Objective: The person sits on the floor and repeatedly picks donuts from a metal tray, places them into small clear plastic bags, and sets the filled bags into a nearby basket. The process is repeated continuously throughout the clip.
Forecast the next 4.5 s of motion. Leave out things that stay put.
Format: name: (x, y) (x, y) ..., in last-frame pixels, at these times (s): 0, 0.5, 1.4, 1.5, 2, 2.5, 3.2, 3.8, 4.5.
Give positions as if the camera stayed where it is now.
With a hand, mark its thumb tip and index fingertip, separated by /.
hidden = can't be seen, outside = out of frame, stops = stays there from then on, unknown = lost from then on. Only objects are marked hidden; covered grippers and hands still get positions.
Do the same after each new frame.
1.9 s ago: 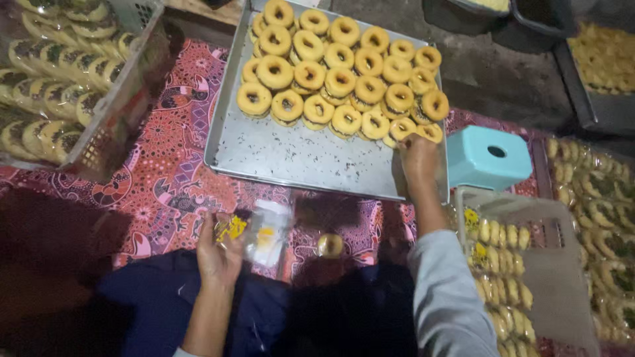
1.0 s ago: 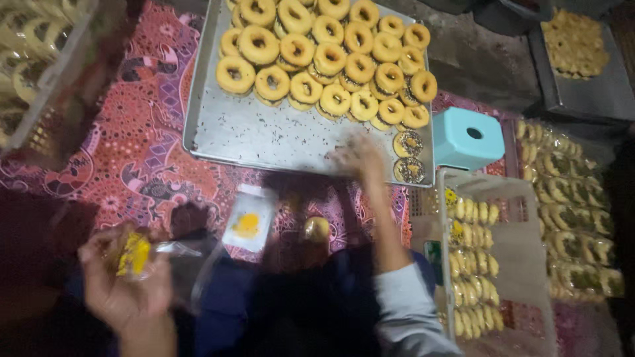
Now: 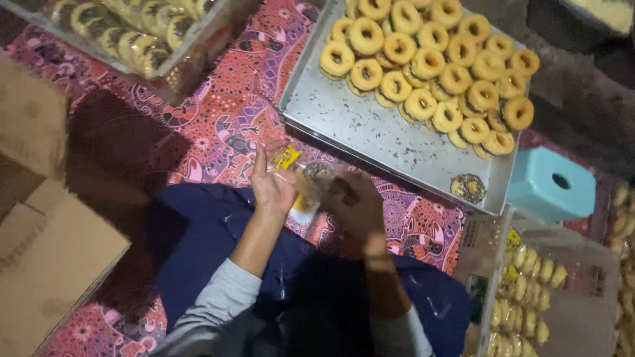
donut in sealed clear bag: (363, 224) (363, 224) (363, 224) (363, 224) (363, 224) (363, 224) (363, 224) (359, 233) (401, 270)
chocolate sprinkle donut: (319, 179) (282, 172) (186, 277) (179, 289) (169, 275) (194, 270) (189, 270) (370, 226) (425, 258)
clear bag with yellow logo: (293, 167) (271, 166) (166, 286) (157, 296) (152, 280) (186, 269) (184, 271) (372, 225) (427, 256)
left hand: (255, 145)/(278, 142) (262, 155)/(289, 145) (189, 234)/(203, 232) (189, 236)/(200, 231) (161, 237)/(172, 229) (163, 252)/(185, 245) (167, 262)/(170, 271) (362, 218)/(360, 208) (397, 294)/(414, 260)
right hand: (325, 193)/(328, 171) (288, 195)/(299, 161) (217, 256)/(226, 251) (201, 260)/(206, 255) (247, 213)/(246, 199) (228, 237)/(214, 234) (218, 249)/(225, 253) (373, 218)/(376, 220) (422, 269)/(399, 260)

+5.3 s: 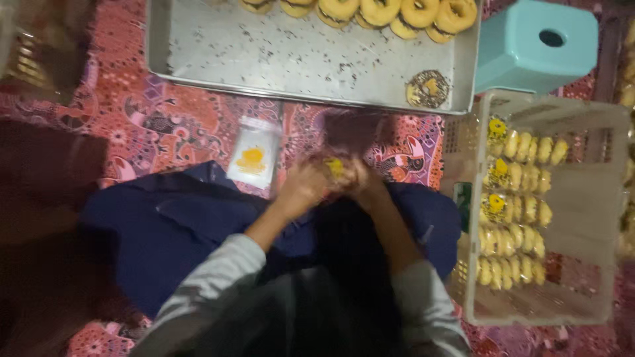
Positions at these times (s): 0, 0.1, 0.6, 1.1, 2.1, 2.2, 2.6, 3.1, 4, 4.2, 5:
chocolate sprinkle donut: (428, 89) (428, 89) (428, 89) (428, 89) (358, 65) (323, 124) (244, 151) (109, 288) (75, 319) (154, 296) (122, 243)
clear bag with yellow logo: (335, 169) (340, 177) (322, 178) (322, 154) (259, 121) (248, 117) (236, 121) (149, 251) (110, 279) (169, 276) (139, 234)
left hand: (326, 187)/(330, 175) (333, 210)/(332, 190) (314, 181)/(317, 176) (319, 188)/(331, 180) (220, 112)/(240, 105) (211, 111)/(232, 99) (231, 124)/(254, 115) (135, 252)/(132, 244) (68, 316)/(67, 300) (94, 303)/(92, 287) (111, 261)/(116, 262)
right hand: (361, 153)/(341, 161) (346, 156)/(343, 158) (333, 181)/(330, 170) (318, 183)/(323, 157) (346, 91)/(359, 57) (327, 137)/(324, 100) (236, 152)/(239, 116) (166, 246)/(163, 229) (159, 294)/(141, 254) (161, 278)/(150, 253) (170, 226)/(180, 227)

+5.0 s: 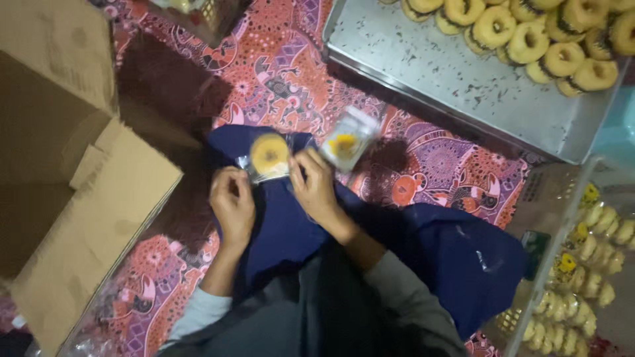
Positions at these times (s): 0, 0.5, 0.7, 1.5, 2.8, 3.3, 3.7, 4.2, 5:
chocolate sprinkle donut: (270, 155) (399, 159) hidden hidden (395, 164) stops
clear bag with yellow logo: (268, 159) (398, 160) hidden hidden (395, 164) stops
chocolate sprinkle donut: hidden hidden hidden hidden (363, 5) (357, 61) (301, 104) (218, 184) (187, 194)
clear bag with yellow logo: hidden (371, 129) (369, 129) (421, 8) outside (345, 54) (300, 102) (221, 179) (189, 188)
left hand: (243, 169)/(245, 173) (360, 127)/(364, 116) (354, 131)/(359, 129) (370, 102)/(345, 63) (351, 77)/(332, 55) (342, 119)/(316, 95) (338, 173)/(299, 123) (242, 169)/(250, 164) (223, 169)/(231, 158)
right hand: (293, 162)/(297, 168) (402, 154)/(409, 150) (395, 141)/(410, 130) (372, 98)/(379, 81) (364, 88)/(381, 48) (358, 113)/(379, 71) (323, 139)/(330, 106) (284, 182)/(278, 175) (290, 161)/(293, 145)

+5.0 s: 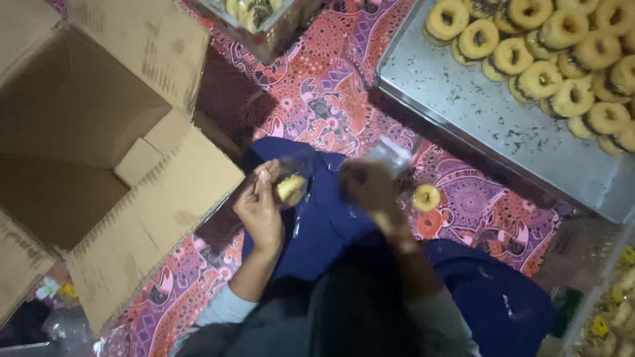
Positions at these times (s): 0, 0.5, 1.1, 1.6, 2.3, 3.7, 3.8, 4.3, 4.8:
chocolate sprinkle donut: (290, 189) (307, 199) (297, 201) (306, 182) (418, 184) (573, 340) stops
clear bag with yellow logo: (290, 184) (307, 193) (297, 199) (305, 186) (418, 184) (572, 339) stops
clear bag with yellow logo: hidden hidden hidden hidden hidden (442, 171) (439, 165) (454, 114) (382, 48)
left hand: (272, 166)/(280, 157) (280, 180)/(290, 180) (271, 171)/(277, 171) (274, 183)/(273, 192) (420, 187)/(413, 179) (425, 173)/(432, 166) (440, 172)/(449, 153) (436, 143)/(432, 131) (374, 40)/(375, 30)
right hand: (333, 168)/(337, 153) (323, 175)/(309, 172) (317, 177)/(306, 179) (322, 189)/(324, 190) (428, 183)/(433, 181) (458, 186)/(475, 172) (439, 164)/(445, 155) (435, 142)/(449, 122) (480, 17)/(519, 1)

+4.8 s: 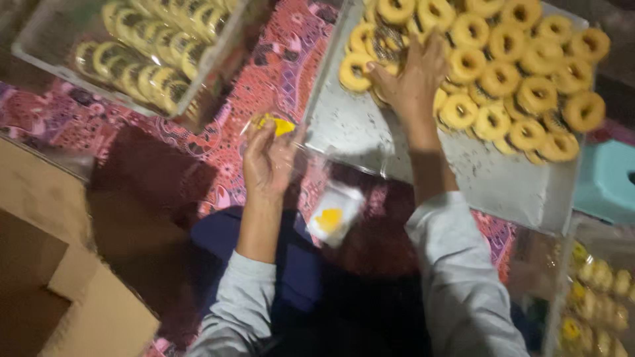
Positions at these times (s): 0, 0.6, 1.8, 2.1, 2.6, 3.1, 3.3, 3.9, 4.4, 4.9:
chocolate sprinkle donut: (389, 45) (324, 156) (234, 299) (226, 294) (240, 284) (253, 248) (345, 217) (364, 228) (379, 236) (379, 236)
clear bag with yellow logo: (277, 131) (275, 130) (233, 296) (225, 288) (239, 279) (253, 249) (345, 217) (364, 228) (379, 236) (379, 236)
clear bag with yellow logo: hidden hidden hidden hidden hidden hidden hidden (338, 192) (318, 189) (244, 162)
left hand: (265, 127)/(265, 115) (236, 125)/(261, 110) (210, 287)/(217, 274) (189, 297)/(197, 282) (194, 277)/(208, 271) (228, 277)/(228, 278) (321, 225)/(319, 220) (335, 203)/(332, 177) (315, 210)/(300, 204) (205, 156)/(225, 151)
right hand: (373, 70)/(407, 46) (316, 178)/(328, 149) (203, 306)/(185, 296) (264, 258)/(257, 247) (239, 268)/(233, 264) (277, 257)/(278, 251) (346, 221)/(349, 204) (349, 198)/(349, 186) (319, 215)/(319, 194) (323, 80)/(348, 40)

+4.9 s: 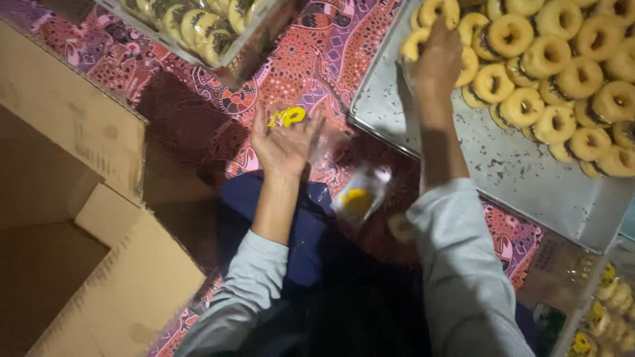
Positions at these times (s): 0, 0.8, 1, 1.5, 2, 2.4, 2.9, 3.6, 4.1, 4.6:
chocolate sprinkle donut: (402, 227) (402, 227) (402, 227) (402, 227) (402, 227) (402, 227) (402, 227) (387, 220) (405, 233) outside
clear bag with yellow logo: (402, 227) (402, 227) (402, 227) (402, 227) (402, 227) (402, 227) (402, 227) (387, 220) (405, 233) outside
chocolate sprinkle donut: (419, 47) (323, 161) (267, 216) (234, 288) (241, 289) (253, 276) (247, 274) (409, 232) (445, 245) outside
clear bag with yellow logo: (295, 124) (309, 199) (237, 267) (206, 329) (223, 320) (241, 293) (240, 294) (416, 241) (458, 254) outside
left hand: (257, 110)/(278, 109) (342, 216)/(300, 174) (287, 234)/(285, 227) (227, 245)/(232, 237) (225, 252)/(230, 244) (214, 250)/(235, 244) (218, 267)/(224, 266) (386, 213)/(377, 205) (420, 242)/(415, 218) (370, 186)/(373, 179)
right hand: (397, 51)/(441, 10) (320, 178)/(336, 147) (289, 225)/(290, 198) (241, 267)/(238, 261) (289, 233)/(288, 220) (272, 253)/(263, 240) (281, 248)/(284, 251) (405, 220)/(403, 213) (425, 236)/(419, 223) outside

